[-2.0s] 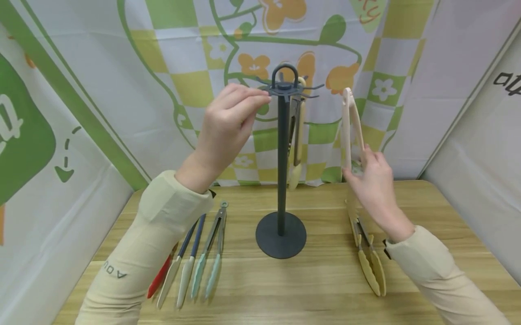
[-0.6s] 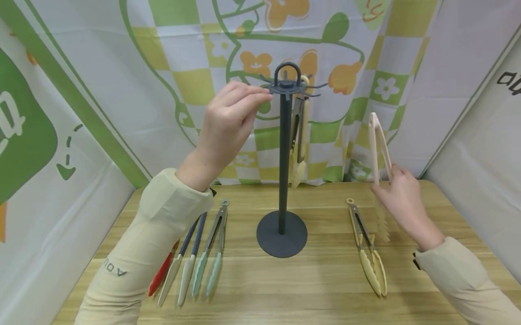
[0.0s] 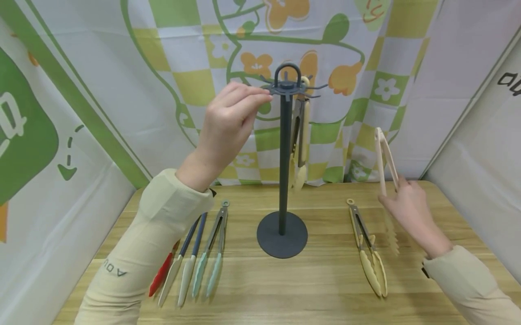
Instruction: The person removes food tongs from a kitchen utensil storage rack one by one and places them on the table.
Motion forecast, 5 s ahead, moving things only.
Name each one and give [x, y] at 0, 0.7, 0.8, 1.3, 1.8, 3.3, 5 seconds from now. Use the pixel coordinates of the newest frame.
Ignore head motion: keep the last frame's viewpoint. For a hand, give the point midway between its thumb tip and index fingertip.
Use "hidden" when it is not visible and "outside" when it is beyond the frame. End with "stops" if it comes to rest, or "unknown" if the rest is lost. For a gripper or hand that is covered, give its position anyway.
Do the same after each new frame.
pale pink plastic tongs: [390, 188] [394, 206] [394, 209] [394, 221] [395, 230] [393, 243] hidden
right hand: [378, 189] [382, 207] [382, 210] [383, 222] [381, 233] [381, 242] unknown

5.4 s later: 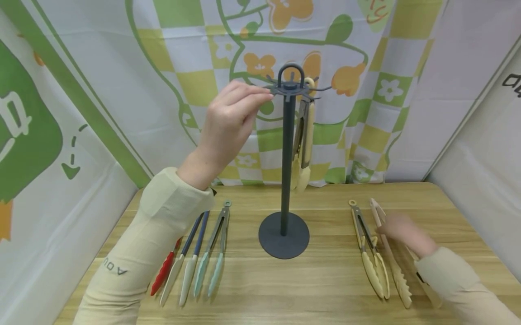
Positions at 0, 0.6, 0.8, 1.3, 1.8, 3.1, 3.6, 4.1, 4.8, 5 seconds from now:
yellow and steel tongs with solid tips: [304, 136] [304, 136] [304, 136] [304, 136] [304, 136] [304, 136] [311, 142] [311, 141] [313, 141] [316, 139]
right hand: [372, 228] [354, 204] [349, 197] [336, 185] [327, 175] [301, 167] [294, 170] stops

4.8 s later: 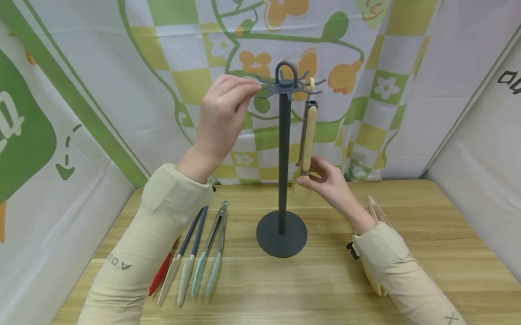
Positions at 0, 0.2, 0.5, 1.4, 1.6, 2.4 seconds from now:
yellow and steel tongs with solid tips: [307, 141] [310, 139] [313, 139] [322, 140] [321, 144] [331, 158]
right hand: [292, 169] [293, 168] [296, 168] [303, 169] [306, 168] [324, 177]

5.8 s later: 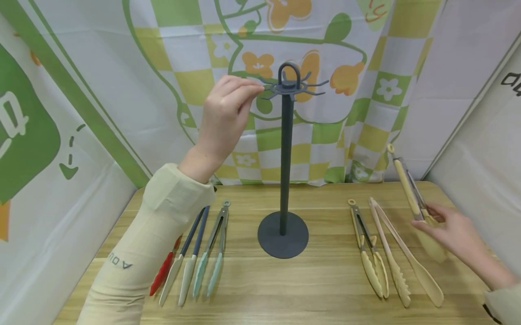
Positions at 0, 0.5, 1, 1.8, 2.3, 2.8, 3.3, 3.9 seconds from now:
yellow and steel tongs with solid tips: [416, 202] [427, 214] [431, 225] [432, 239] [431, 245] [429, 246] stops
right hand: [407, 210] [416, 221] [420, 230] [419, 242] [417, 250] [416, 253] stops

